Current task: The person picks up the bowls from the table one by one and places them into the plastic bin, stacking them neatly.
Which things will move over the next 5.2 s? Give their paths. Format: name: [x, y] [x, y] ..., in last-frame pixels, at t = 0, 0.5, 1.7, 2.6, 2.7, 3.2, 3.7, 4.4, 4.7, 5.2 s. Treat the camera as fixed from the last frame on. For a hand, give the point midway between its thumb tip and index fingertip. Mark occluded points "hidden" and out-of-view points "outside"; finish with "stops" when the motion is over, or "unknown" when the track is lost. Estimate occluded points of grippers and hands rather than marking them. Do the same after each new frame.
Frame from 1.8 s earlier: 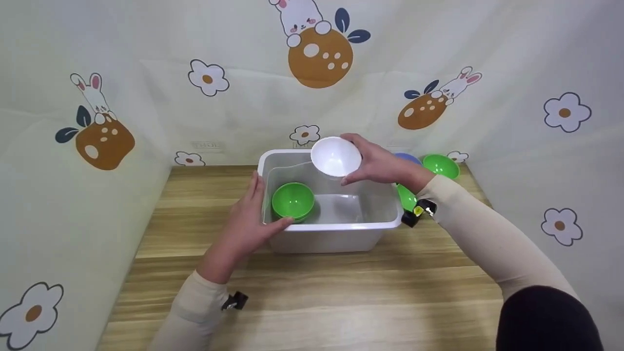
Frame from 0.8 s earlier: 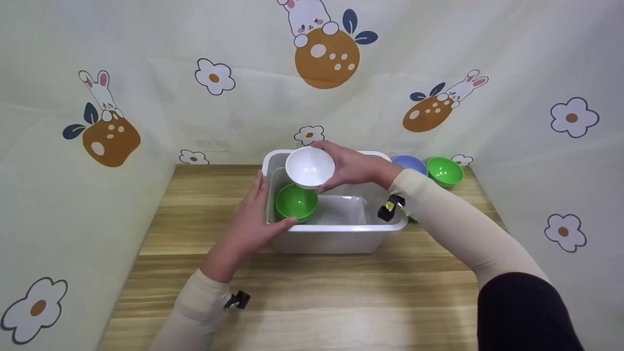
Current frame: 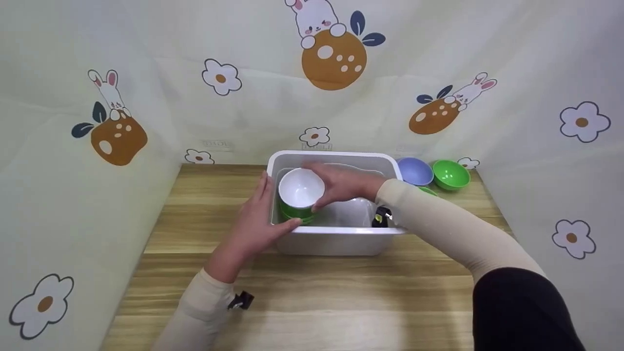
white plastic bowl: [301, 188] [299, 195] [299, 201] stops
right hand: [301, 193] [300, 198] [300, 206] [302, 206] [303, 205] [322, 185] [372, 170] [422, 190] [423, 199] [430, 203]

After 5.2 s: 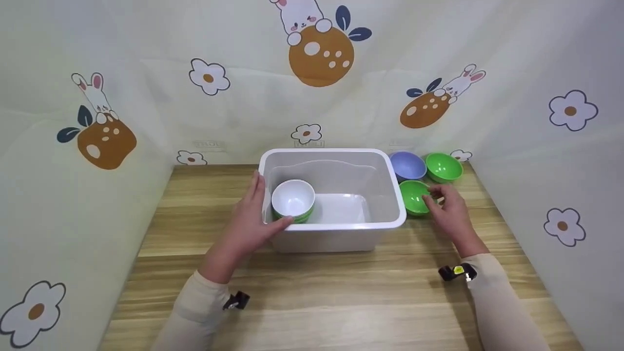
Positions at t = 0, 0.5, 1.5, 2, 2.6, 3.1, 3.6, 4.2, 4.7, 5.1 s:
green plastic bowl: [414, 198] [414, 198] [415, 197] [416, 197] [418, 197] [421, 192] [427, 182] [427, 175] [423, 168] [413, 166]
right hand: [423, 196] [424, 198] [414, 201] [414, 200] [415, 200] [421, 194] [428, 185] [428, 175] [426, 170] [417, 167]

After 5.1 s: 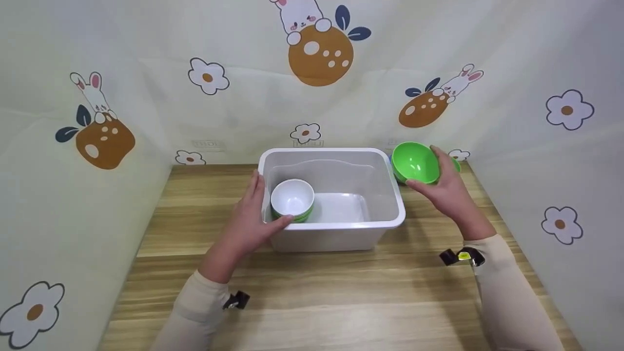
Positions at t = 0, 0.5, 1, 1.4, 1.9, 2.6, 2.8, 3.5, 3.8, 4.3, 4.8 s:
green plastic bowl: [415, 164] [401, 163] [386, 163] [374, 165] [360, 168] [338, 169] [332, 170] [315, 167] [308, 172] [298, 179] [292, 186]
right hand: [416, 166] [401, 165] [386, 165] [373, 167] [360, 171] [337, 172] [331, 172] [313, 170] [308, 173] [296, 184] [292, 189]

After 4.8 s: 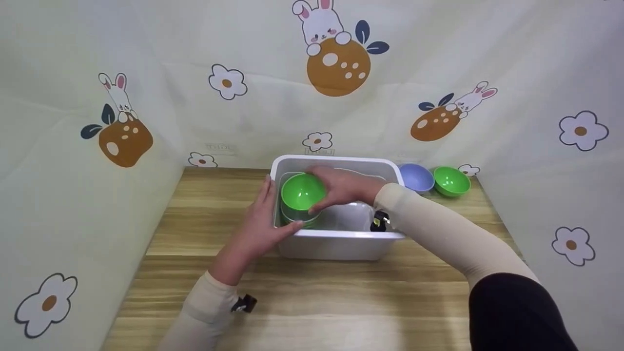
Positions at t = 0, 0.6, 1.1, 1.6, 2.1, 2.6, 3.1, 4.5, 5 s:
right hand: [302, 196] [299, 202] [299, 204] [300, 206] [303, 205] [319, 195] [356, 182] [433, 202] [444, 201]

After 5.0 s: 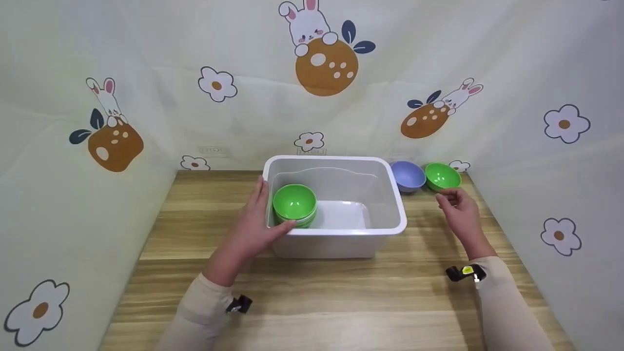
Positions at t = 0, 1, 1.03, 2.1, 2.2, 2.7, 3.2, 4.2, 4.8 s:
right hand: [435, 197] [448, 184] [447, 184] [442, 179] [441, 179] [439, 178] [445, 180] [443, 178] [435, 176]

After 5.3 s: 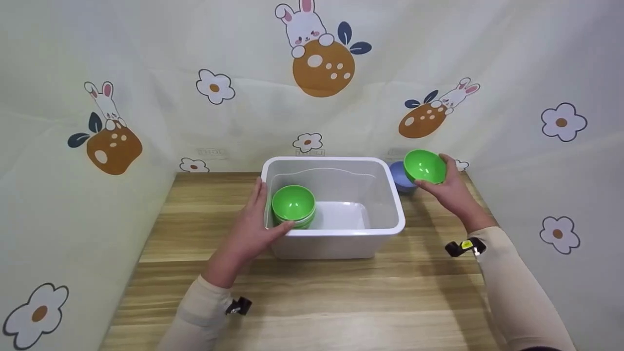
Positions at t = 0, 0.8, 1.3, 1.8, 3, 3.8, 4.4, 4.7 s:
green plastic bowl: [425, 168] [412, 163] [400, 164] [387, 166] [352, 173] [332, 176] [320, 176] [314, 176]
right hand: [425, 170] [412, 166] [399, 167] [385, 170] [350, 177] [332, 178] [320, 179] [314, 179]

